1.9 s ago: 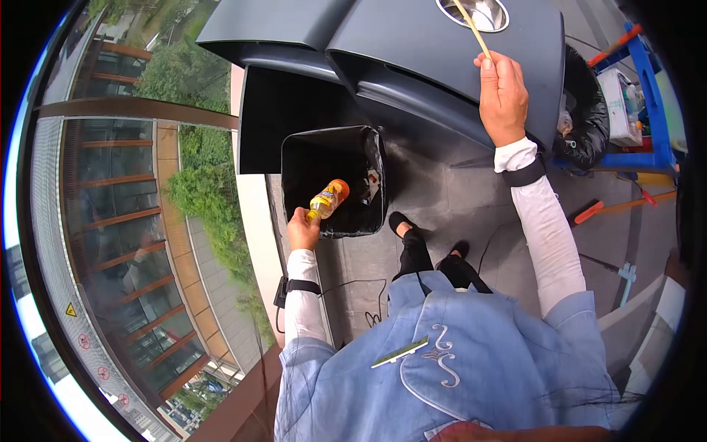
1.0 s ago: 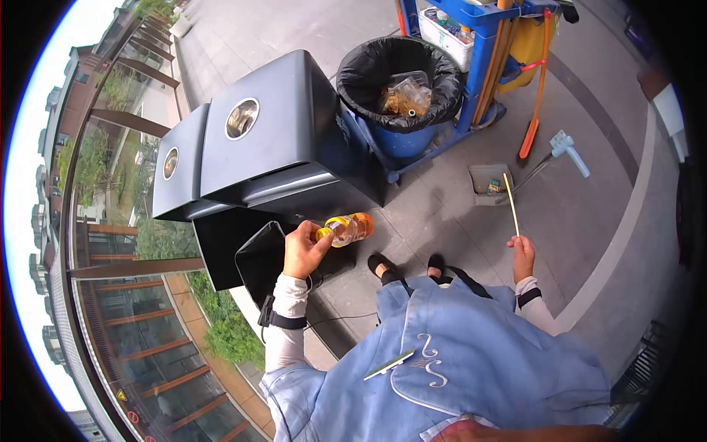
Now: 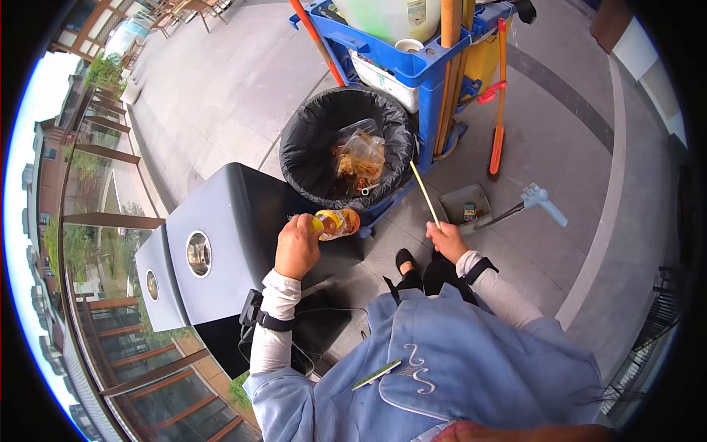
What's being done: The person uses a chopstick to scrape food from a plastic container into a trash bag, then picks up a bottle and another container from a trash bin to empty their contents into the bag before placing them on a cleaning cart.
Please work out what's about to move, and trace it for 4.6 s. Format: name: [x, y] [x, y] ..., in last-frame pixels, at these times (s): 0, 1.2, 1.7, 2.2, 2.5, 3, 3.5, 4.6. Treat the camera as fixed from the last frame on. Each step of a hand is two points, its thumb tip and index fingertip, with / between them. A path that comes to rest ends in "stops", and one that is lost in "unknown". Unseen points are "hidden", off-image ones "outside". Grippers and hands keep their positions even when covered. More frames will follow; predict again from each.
plastic drink bottle with yellow label: [336, 223] [311, 180] [312, 180] [314, 178] [315, 177] [315, 178] [304, 160] [331, 157]
yellow bottle cap: [316, 227] [305, 193] [308, 192] [310, 190] [308, 191] [301, 193] [287, 175] [310, 171]
wooden chopstick: [425, 194] [353, 160] [342, 156] [346, 167] [346, 164] [372, 156] [375, 133] [357, 135]
left hand: [318, 232]/[312, 221] [310, 195]/[301, 192] [312, 194]/[304, 190] [314, 191]/[306, 189] [313, 190]/[305, 190] [304, 189]/[300, 193] [289, 171]/[286, 177] [307, 164]/[307, 175]
right hand: [429, 225]/[431, 238] [369, 164]/[373, 166] [351, 163]/[355, 164] [357, 173]/[361, 172] [358, 168]/[363, 168] [386, 156]/[390, 158] [389, 145]/[396, 154] [371, 153]/[377, 163]

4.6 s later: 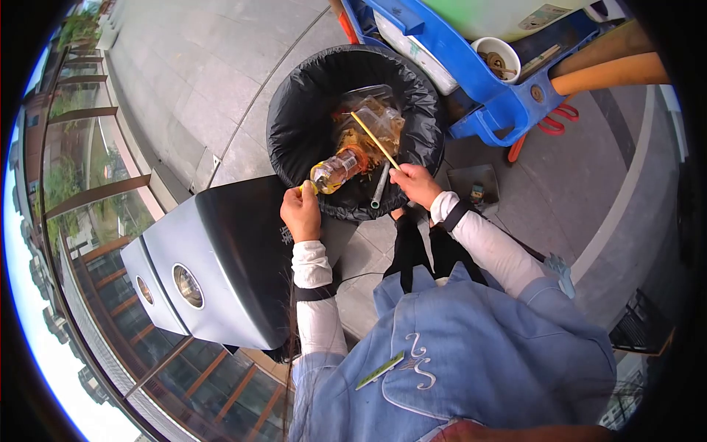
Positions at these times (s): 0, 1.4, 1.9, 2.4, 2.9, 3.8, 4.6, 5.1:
plastic drink bottle with yellow label: [337, 169] [366, 166] [361, 167] [359, 197] [359, 186] [372, 181] [347, 168] [322, 143]
yellow bottle cap: [309, 189] hidden [393, 155] [394, 180] [393, 171] hidden [387, 135] [446, 179]
wooden chopstick: [376, 140] [330, 147] [366, 110] [367, 131] [368, 123] [361, 139] [359, 95] [435, 140]
left hand: [305, 182]/[305, 192] [378, 185]/[364, 173] [333, 213]/[307, 199] [343, 228]/[314, 213] [346, 231]/[318, 217] [377, 194]/[358, 174] [356, 187]/[341, 164] [328, 163]/[310, 145]
right hand: [391, 172]/[398, 185] [361, 181]/[380, 170] [390, 158]/[403, 158] [389, 184]/[397, 182] [389, 172]/[398, 174] [379, 168]/[409, 171] [385, 151]/[386, 135] [441, 190]/[443, 179]

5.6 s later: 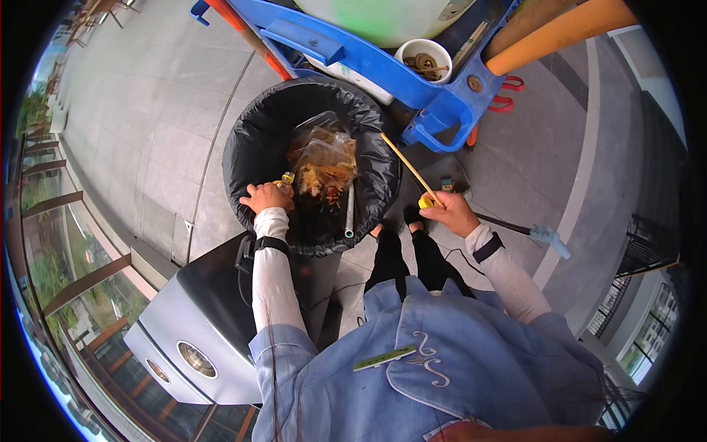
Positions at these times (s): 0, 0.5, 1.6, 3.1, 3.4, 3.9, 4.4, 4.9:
plastic drink bottle with yellow label: [281, 187] [269, 175] [244, 154] [249, 218] [246, 229] [276, 221] [322, 207] [323, 207]
yellow bottle cap: [426, 202] [427, 207] [430, 212] [375, 194] [389, 197] [385, 194] [340, 201] [345, 200]
wooden chopstick: [411, 168] [412, 173] [415, 178] [349, 162] [367, 165] [360, 161] [295, 182] [299, 179]
left hand: [288, 205]/[272, 189] [272, 169]/[268, 167] [260, 143]/[258, 137] [225, 244]/[231, 204] [228, 262]/[230, 208] [276, 254]/[262, 200] [333, 242]/[317, 198] [331, 241]/[312, 202]
right hand: [423, 212]/[423, 201] [424, 216]/[424, 207] [426, 220]/[426, 213] [372, 207]/[373, 195] [387, 210]/[387, 198] [384, 208]/[380, 190] [348, 213]/[336, 182] [348, 212]/[341, 189]

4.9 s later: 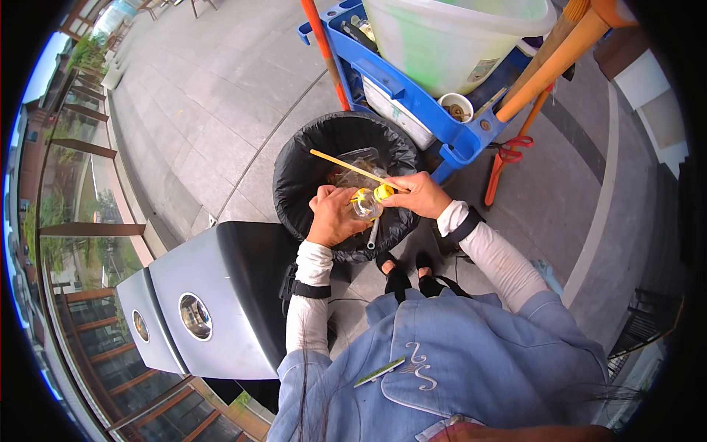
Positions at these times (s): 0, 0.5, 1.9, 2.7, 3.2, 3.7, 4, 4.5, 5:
plastic drink bottle with yellow label: [362, 204] [358, 198] [360, 199] [306, 127] outside hidden hidden hidden hidden
yellow bottle cap: [384, 193] [378, 191] hidden [309, 77] outside hidden hidden hidden hidden
wooden chopstick: [356, 169] [360, 149] [354, 150] [401, 150] [458, 199] [388, 241] [344, 279] [220, 396] [173, 368]
left hand: [365, 227]/[358, 192] [353, 213]/[347, 185] [366, 217]/[352, 192] [333, 137]/[293, 112] outside [364, 298]/[343, 274] [313, 375]/[317, 364] [304, 418]/[312, 414] [291, 407]/[303, 407]
right hand: [386, 200]/[383, 185] [376, 183]/[388, 198] [374, 184]/[389, 191] [416, 183]/[420, 198] [464, 228]/[462, 239] [407, 264]/[412, 276] [365, 301]/[370, 311] [248, 403]/[253, 400] [200, 380]/[205, 373]

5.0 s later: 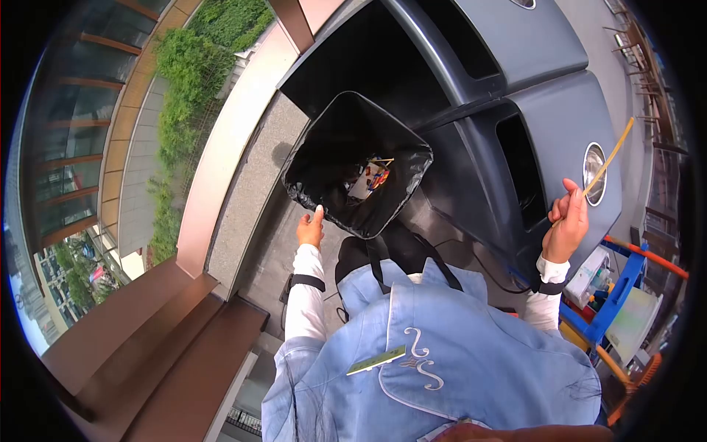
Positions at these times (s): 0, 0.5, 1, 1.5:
wooden chopstick: [611, 158] [616, 164] [622, 181] [619, 194]
square black inner bin with liner: [357, 165] [360, 163] [351, 151] [350, 131]
left hand: [321, 208]/[310, 216] [327, 203]/[327, 201] [309, 188]/[312, 183] [303, 164]/[308, 162]
right hand: [580, 191]/[566, 181] [586, 188]/[572, 182] [591, 194]/[579, 190] [590, 201]/[579, 195]

